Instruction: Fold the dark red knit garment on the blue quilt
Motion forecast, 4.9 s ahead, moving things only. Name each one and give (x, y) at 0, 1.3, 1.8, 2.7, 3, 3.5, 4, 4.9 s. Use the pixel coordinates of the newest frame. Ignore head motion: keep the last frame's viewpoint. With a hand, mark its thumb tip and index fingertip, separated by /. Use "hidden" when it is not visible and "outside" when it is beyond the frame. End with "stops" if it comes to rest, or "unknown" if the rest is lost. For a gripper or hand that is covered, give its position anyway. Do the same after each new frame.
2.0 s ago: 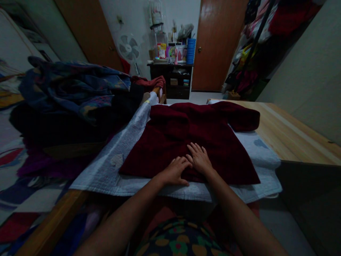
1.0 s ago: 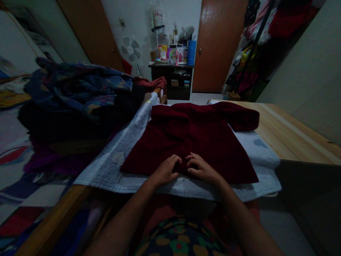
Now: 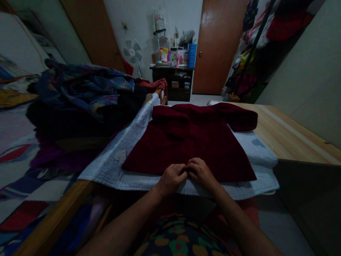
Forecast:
left hand: (185, 176)/(188, 174) (184, 173)/(190, 165) (182, 171)/(190, 164) (184, 175)/(190, 173) (183, 177)/(191, 173) (185, 177)/(193, 172) (185, 180)/(193, 171) (183, 176)/(190, 173)
right hand: (189, 171)/(185, 169) (242, 149)/(239, 155) (242, 154)/(241, 153) (246, 158)/(245, 154) (242, 153)/(240, 147) (238, 151)/(241, 145) (216, 138)/(218, 132) (189, 138)/(192, 132)

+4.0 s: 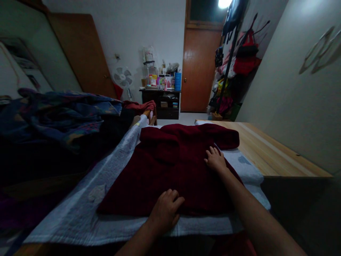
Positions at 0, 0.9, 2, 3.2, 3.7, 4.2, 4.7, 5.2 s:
left hand: (176, 215)/(184, 202) (172, 211)/(180, 206) (169, 153)/(165, 139) unknown
right hand: (206, 159)/(206, 152) (179, 161)/(181, 153) (173, 162)/(174, 155) (170, 160)/(172, 153) (174, 158)/(174, 151) (176, 156)/(177, 151) (179, 156)/(183, 150) (180, 156)/(183, 150)

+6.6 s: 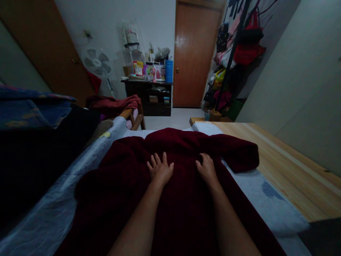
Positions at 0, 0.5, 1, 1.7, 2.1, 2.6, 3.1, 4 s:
right hand: (198, 161)/(199, 153) (222, 159)/(221, 161) (221, 160)/(223, 159) (196, 158)/(194, 152) (182, 151)/(181, 148) (183, 129)/(185, 131) (180, 138)/(184, 136) (182, 130)/(185, 131)

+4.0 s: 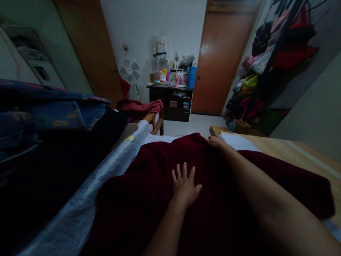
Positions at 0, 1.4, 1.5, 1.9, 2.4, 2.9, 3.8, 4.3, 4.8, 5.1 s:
dark red knit garment: (191, 201) (188, 200) (188, 201) (186, 202) (191, 201) (196, 203) (198, 203) (196, 203) (204, 210) (200, 207)
left hand: (201, 185)/(194, 167) (195, 178)/(188, 165) (195, 179)/(188, 165) (188, 174)/(186, 165) (183, 174)/(181, 164) (178, 152)/(178, 148) (186, 183)/(192, 173) (175, 153)/(163, 153) (201, 189)/(202, 172) (193, 182)/(183, 156)
right hand: (206, 140)/(209, 142) (197, 152)/(201, 146) (199, 153)/(202, 147) (200, 159)/(199, 152) (196, 173)/(196, 165) (196, 173)/(195, 165) (200, 164)/(199, 156) (195, 168)/(198, 157) unknown

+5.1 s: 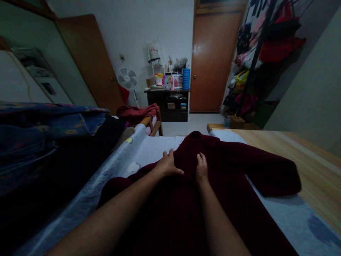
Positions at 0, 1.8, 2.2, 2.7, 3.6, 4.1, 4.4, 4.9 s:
dark red knit garment: (189, 194) (188, 188) (188, 187) (187, 187) (188, 187) (188, 192) stops
left hand: (183, 174)/(174, 153) (153, 139)/(152, 135) unknown
right hand: (199, 154)/(198, 152) (195, 155)/(196, 154) (192, 157)/(194, 155) (183, 165)/(182, 158) (185, 164)/(187, 158) stops

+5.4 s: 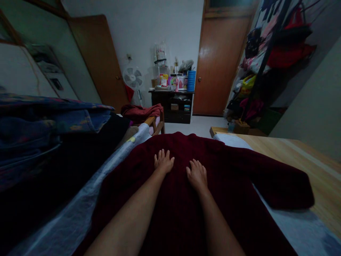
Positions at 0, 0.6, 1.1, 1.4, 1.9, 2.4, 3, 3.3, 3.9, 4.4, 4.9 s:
left hand: (173, 157)/(168, 151) (183, 151)/(180, 145) (176, 154)/(174, 148) (177, 162)/(172, 155) (176, 161)/(168, 154) (176, 162)/(174, 153) (185, 164)/(181, 156) (186, 164)/(181, 156) unknown
right hand: (188, 167)/(190, 161) (188, 167)/(190, 161) (188, 167)/(190, 161) (188, 167)/(189, 160) (180, 170)/(185, 160) (183, 154)/(188, 149) (191, 146)/(197, 141) (192, 145)/(199, 141) (191, 144)/(197, 140) (200, 138)/(202, 138) (201, 143)/(202, 141)

